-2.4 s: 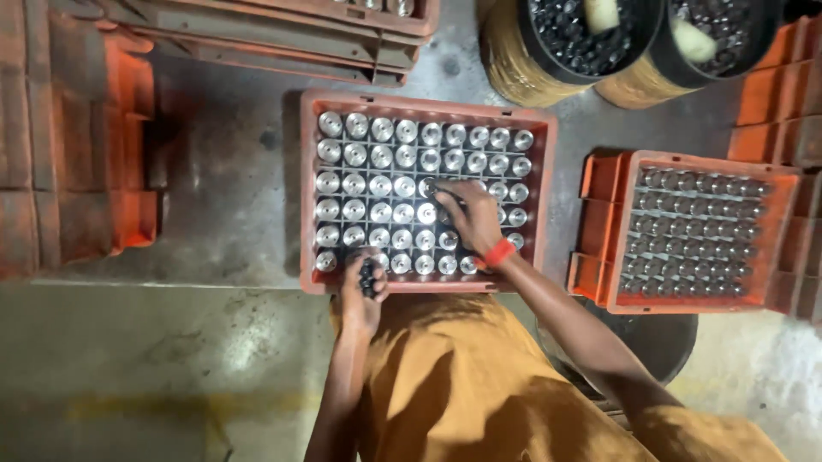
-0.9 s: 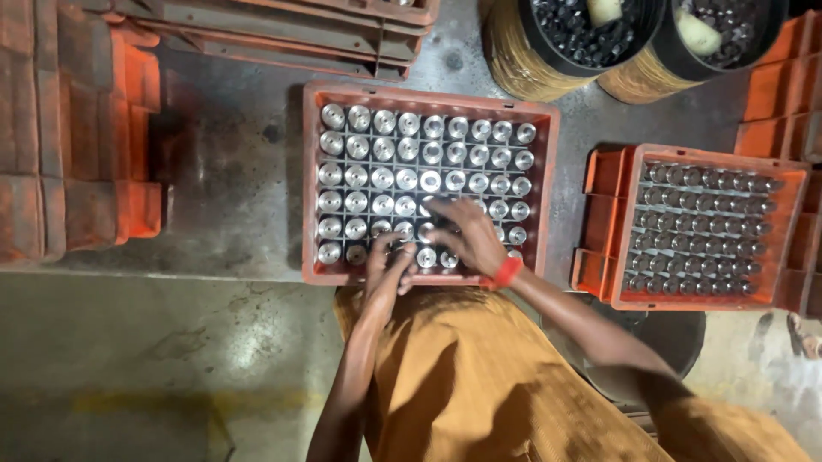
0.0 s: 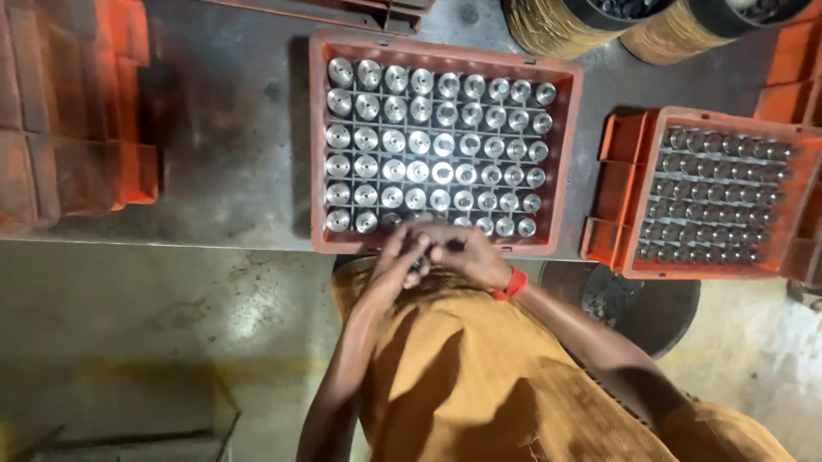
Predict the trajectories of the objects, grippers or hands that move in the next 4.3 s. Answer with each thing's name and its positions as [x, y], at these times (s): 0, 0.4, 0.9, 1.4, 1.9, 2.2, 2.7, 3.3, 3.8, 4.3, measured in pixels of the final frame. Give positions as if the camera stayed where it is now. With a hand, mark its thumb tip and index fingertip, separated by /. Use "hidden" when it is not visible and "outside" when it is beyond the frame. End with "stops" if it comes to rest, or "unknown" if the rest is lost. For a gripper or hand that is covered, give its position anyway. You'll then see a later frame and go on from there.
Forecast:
handful of small black caps: [419, 263] [395, 263] [393, 246] [375, 245] [379, 242] [381, 240] [387, 237] [395, 232] [388, 227] [384, 229]
left hand: [418, 237]/[425, 223] [390, 236]/[404, 235] [406, 229]/[417, 219] [366, 226]/[378, 224] [406, 226]/[413, 215] [370, 223]/[382, 220] [404, 220]/[413, 206] [385, 204]/[398, 207] [382, 199]/[394, 196] [381, 202]/[385, 200]
right hand: [430, 248]/[420, 231] [453, 240]/[442, 229] [436, 232]/[432, 213] [431, 232]/[419, 223] [420, 237]/[413, 217] [434, 213]/[418, 197] [421, 235]/[411, 216] [421, 189]/[411, 170] [430, 165]/[423, 150] [442, 138]/[442, 120]

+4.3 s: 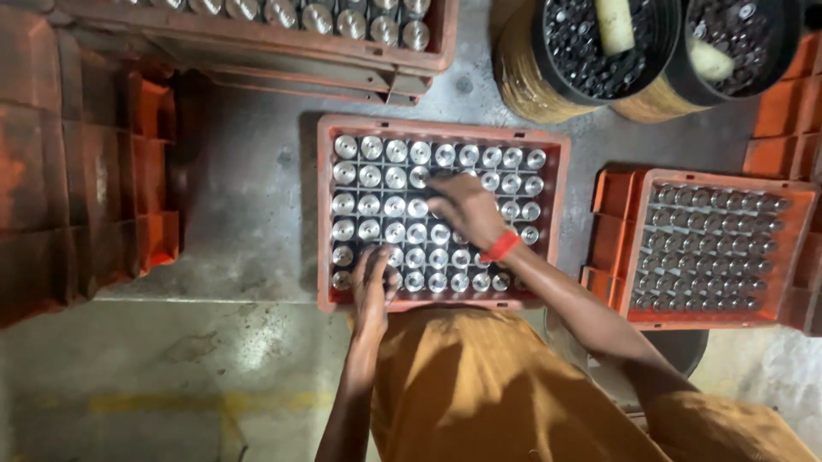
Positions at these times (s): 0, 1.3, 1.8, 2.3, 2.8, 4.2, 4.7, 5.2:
handful of small black caps: [387, 278] hidden [379, 273] [399, 241] [398, 255] [385, 257] [384, 254] [390, 244]
left hand: [383, 253]/[388, 250] [415, 240]/[438, 232] [370, 256]/[379, 249] [396, 236]/[398, 219] [390, 238]/[399, 227] [379, 235]/[391, 220] [373, 239]/[383, 233] [387, 249]/[391, 233]
right hand: [441, 195]/[440, 178] [416, 254]/[414, 249] [430, 177]/[424, 164] [412, 223]/[404, 207] [423, 195]/[419, 183] [407, 156]/[405, 142] [410, 182]/[403, 171] [397, 242]/[392, 227]

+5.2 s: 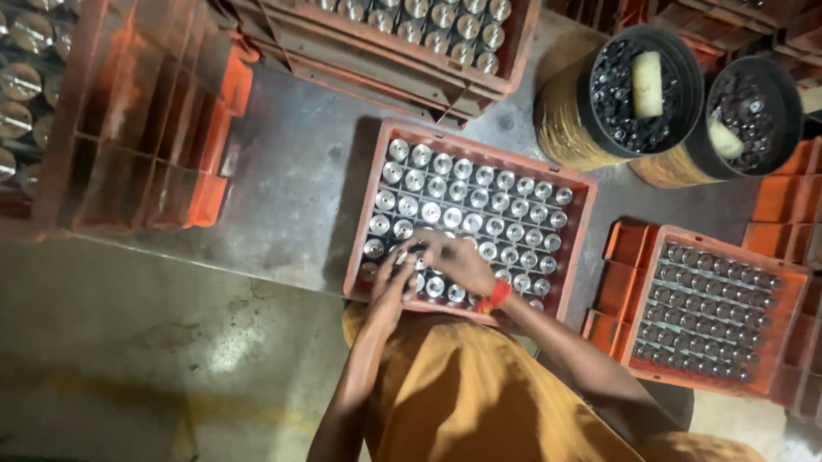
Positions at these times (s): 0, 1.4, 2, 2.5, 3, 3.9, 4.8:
handful of small black caps: hidden hidden hidden [608, 97] [512, 271] [369, 298] [377, 303]
left hand: [408, 260]/[413, 247] [378, 274]/[379, 273] [356, 289]/[363, 280] [386, 353]/[389, 345] [469, 304]/[479, 291] [357, 277]/[369, 268] [371, 284]/[380, 284]
right hand: [421, 254]/[417, 240] [429, 250]/[421, 235] [592, 89]/[590, 88] [602, 76]/[601, 74] [507, 271]/[502, 266] [420, 270]/[412, 261] [428, 296]/[417, 285]

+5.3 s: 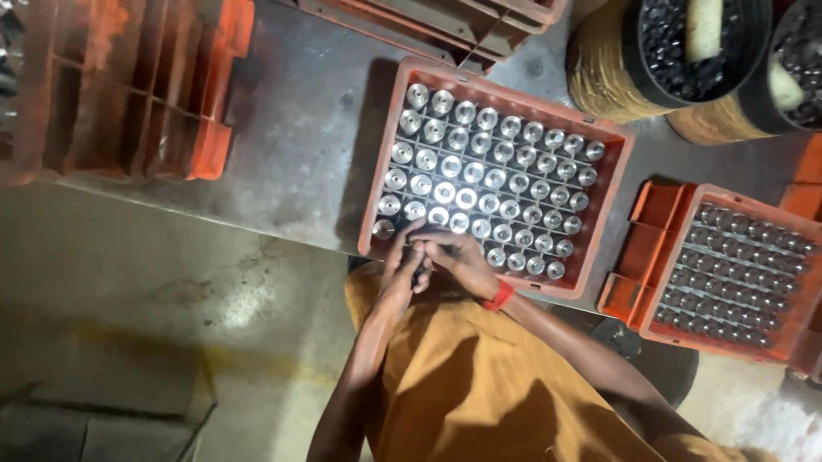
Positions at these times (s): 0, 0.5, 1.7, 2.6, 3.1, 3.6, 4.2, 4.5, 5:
handful of small black caps: [417, 267] [376, 270] [384, 245] [401, 251] [381, 264] [391, 226] [380, 244] [400, 227] [390, 235]
left hand: [419, 246]/[420, 227] [369, 244]/[378, 239] [380, 238]/[379, 223] [402, 229]/[406, 223] [365, 234]/[378, 239] [405, 219]/[401, 209] [366, 216]/[381, 215] [414, 216]/[416, 209] [386, 207]/[399, 207]
right hand: [427, 248]/[417, 240] [417, 246]/[403, 235] [401, 235]/[395, 223] [408, 249]/[403, 231] [429, 230]/[420, 214] [423, 239]/[417, 212] [412, 194]/[406, 173] [419, 228]/[411, 224] [435, 199]/[422, 185]

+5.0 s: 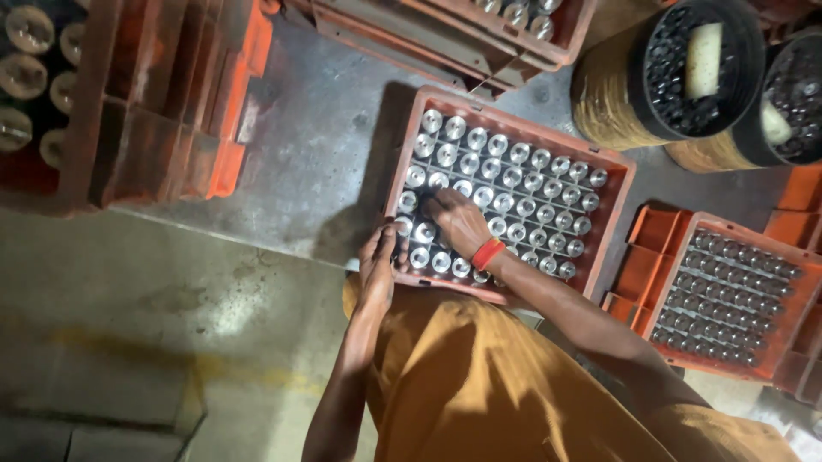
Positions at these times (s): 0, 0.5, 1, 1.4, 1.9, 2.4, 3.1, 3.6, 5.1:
left hand: [391, 225]/[404, 224] [393, 224]/[400, 213] [396, 222]/[399, 210] [398, 234]/[403, 225] [393, 221]/[402, 217] [386, 228]/[388, 224] [351, 242]/[354, 239] [375, 260]/[378, 257] [424, 213]/[446, 201]
right hand: [439, 217]/[427, 203] [433, 190]/[431, 171] [421, 205]/[423, 180] [450, 203]/[445, 184] [431, 210]/[430, 181] [434, 156]/[427, 145] [670, 94]/[663, 86] [614, 79]/[611, 79] [433, 229]/[434, 219]

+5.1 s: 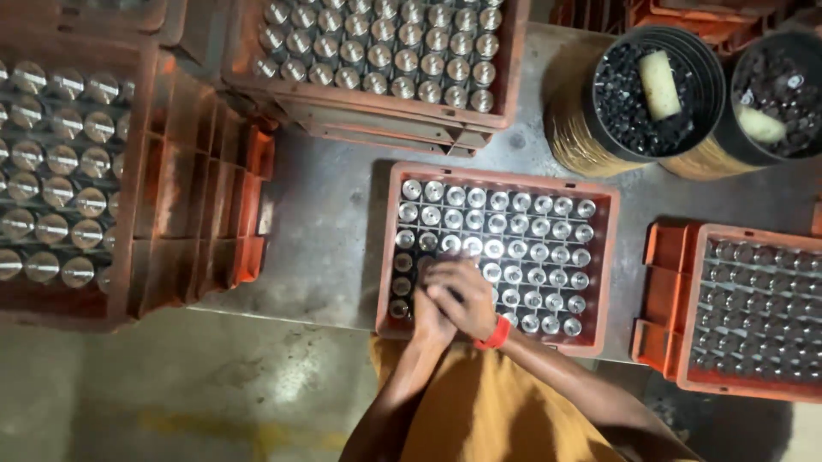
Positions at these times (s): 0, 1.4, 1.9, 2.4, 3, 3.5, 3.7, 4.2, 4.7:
cream plastic cylinder: [659, 85] [659, 85] [659, 85] [659, 85] [659, 85] [659, 85] [659, 85] [653, 92] [619, 271]
handful of small black caps: hidden [422, 300] [422, 279] [404, 299] [463, 275] [653, 192] hidden hidden hidden
left hand: [430, 268]/[449, 254] [409, 274]/[420, 275] [433, 270]/[438, 258] [394, 276]/[407, 283] [430, 266]/[440, 263] [378, 229]/[350, 226] [379, 223]/[362, 232] [373, 229]/[358, 249] [372, 229]/[358, 232]
right hand: [431, 285]/[431, 276] [453, 197]/[436, 188] [439, 276]/[429, 262] [430, 199]/[421, 194] [479, 253]/[454, 256] [685, 167]/[659, 167] [667, 96]/[660, 89] [645, 93]/[647, 78] [633, 269]/[625, 240]

